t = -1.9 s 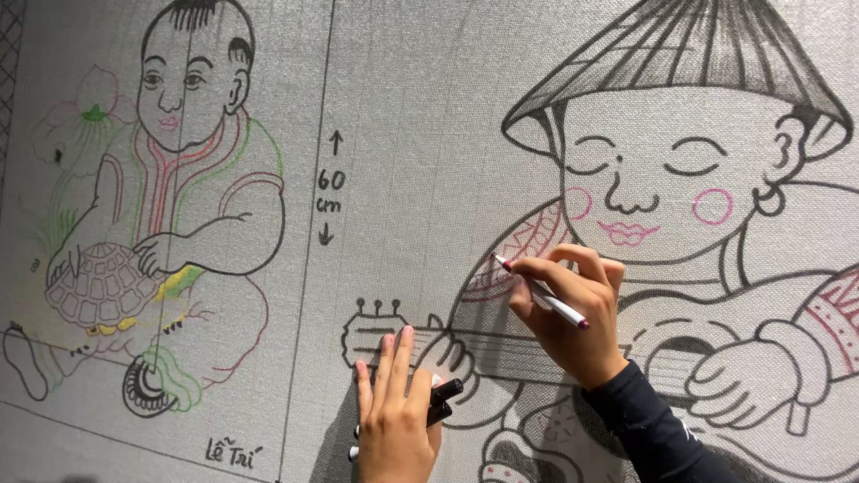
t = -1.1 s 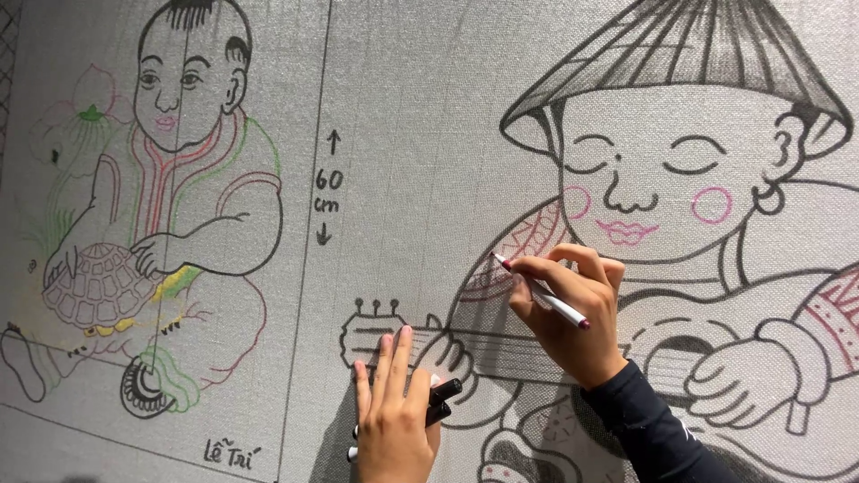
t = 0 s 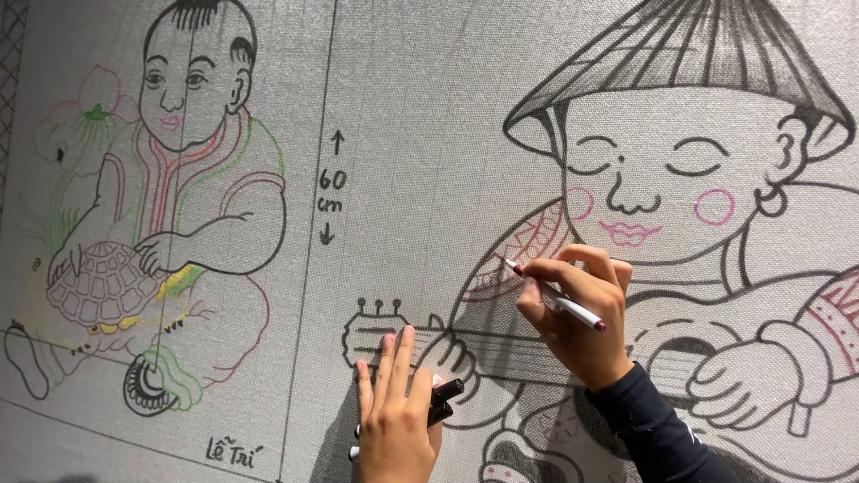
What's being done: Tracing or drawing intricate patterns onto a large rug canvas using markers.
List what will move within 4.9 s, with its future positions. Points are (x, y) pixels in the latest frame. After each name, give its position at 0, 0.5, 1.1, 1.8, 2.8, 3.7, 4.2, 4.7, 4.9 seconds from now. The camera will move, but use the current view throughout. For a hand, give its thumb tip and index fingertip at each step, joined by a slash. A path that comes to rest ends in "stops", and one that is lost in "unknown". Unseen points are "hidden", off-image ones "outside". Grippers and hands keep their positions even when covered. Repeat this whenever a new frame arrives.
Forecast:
white marker with dark red tip: (557, 297) (550, 292) (571, 286) (564, 283) (567, 283) (570, 278) (571, 280) (576, 277) (571, 272)
right hand: (527, 284)/(528, 272) (516, 284)/(520, 265) (531, 288)/(539, 265) (528, 289)/(534, 263) (530, 287)/(536, 262) (532, 280)/(540, 257) (532, 281)/(539, 258) (546, 269)/(547, 257) (537, 267)/(541, 249)

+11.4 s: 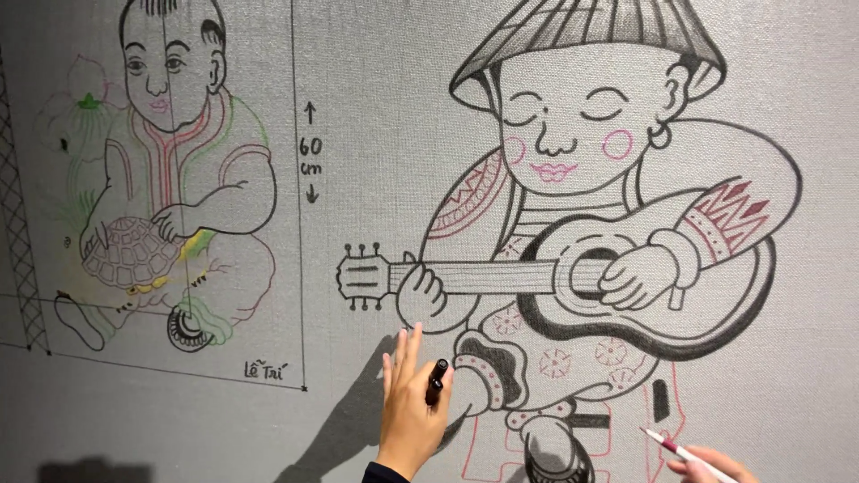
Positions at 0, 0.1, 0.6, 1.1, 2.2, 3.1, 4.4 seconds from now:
white marker with dark red tip: hidden (714, 438) (608, 325) (512, 279) (500, 274) (502, 275) (507, 273)
bunch of black-capped markers: (436, 382) (438, 375) (440, 361) stops
left hand: (450, 372)/(443, 388) (450, 366)/(444, 379) (453, 357)/(444, 366) (444, 369)/(441, 356) stops

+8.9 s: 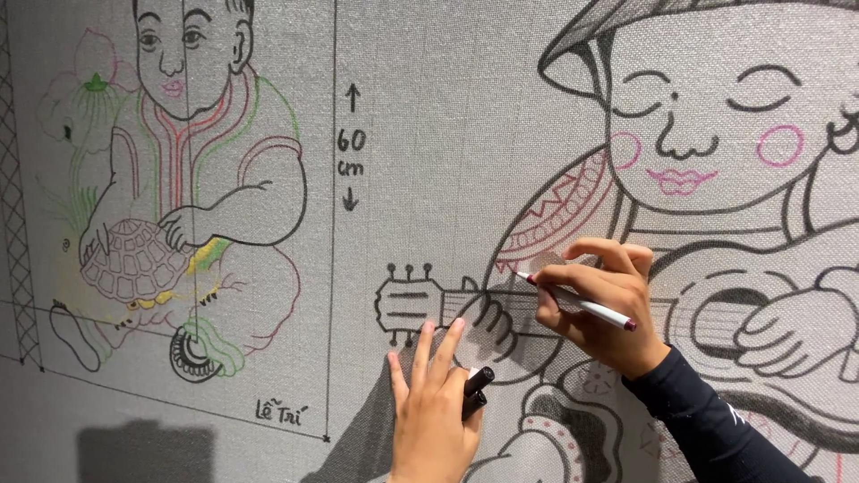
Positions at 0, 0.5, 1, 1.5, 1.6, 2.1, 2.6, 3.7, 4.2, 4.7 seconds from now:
white marker with dark red tip: (576, 299) (577, 299) (577, 300) (577, 299) (578, 299) (588, 297) (582, 295) (583, 295) stops
right hand: (527, 306)/(543, 279) (527, 304)/(541, 280) (527, 305)/(541, 284) (529, 303)/(545, 280) (529, 304)/(544, 283) (547, 291)/(548, 272) (542, 297)/(544, 273) (538, 305)/(548, 276) (543, 300)/(556, 275) (538, 306)/(550, 279)

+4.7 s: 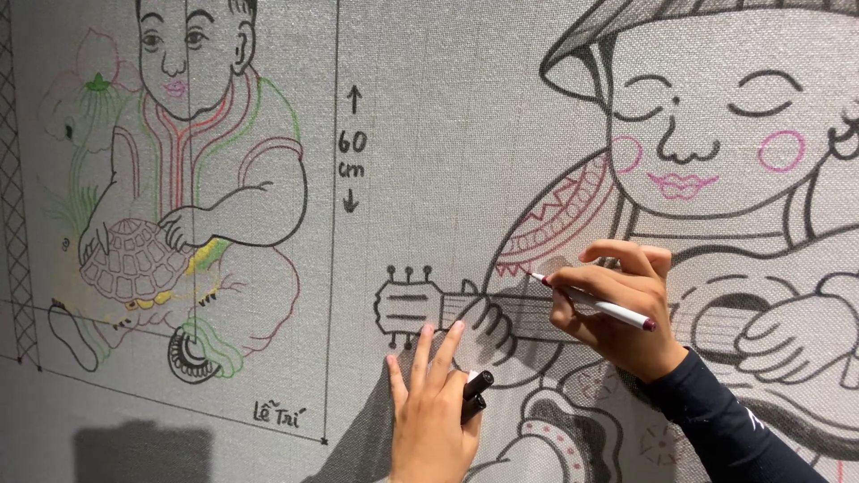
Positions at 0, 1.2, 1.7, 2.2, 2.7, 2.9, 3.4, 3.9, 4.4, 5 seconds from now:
right hand: (540, 309)/(552, 283) (541, 315)/(556, 283) (543, 301)/(555, 276) (558, 295)/(559, 275) (551, 305)/(561, 275) (549, 310)/(560, 278) (551, 309)/(562, 277) stops

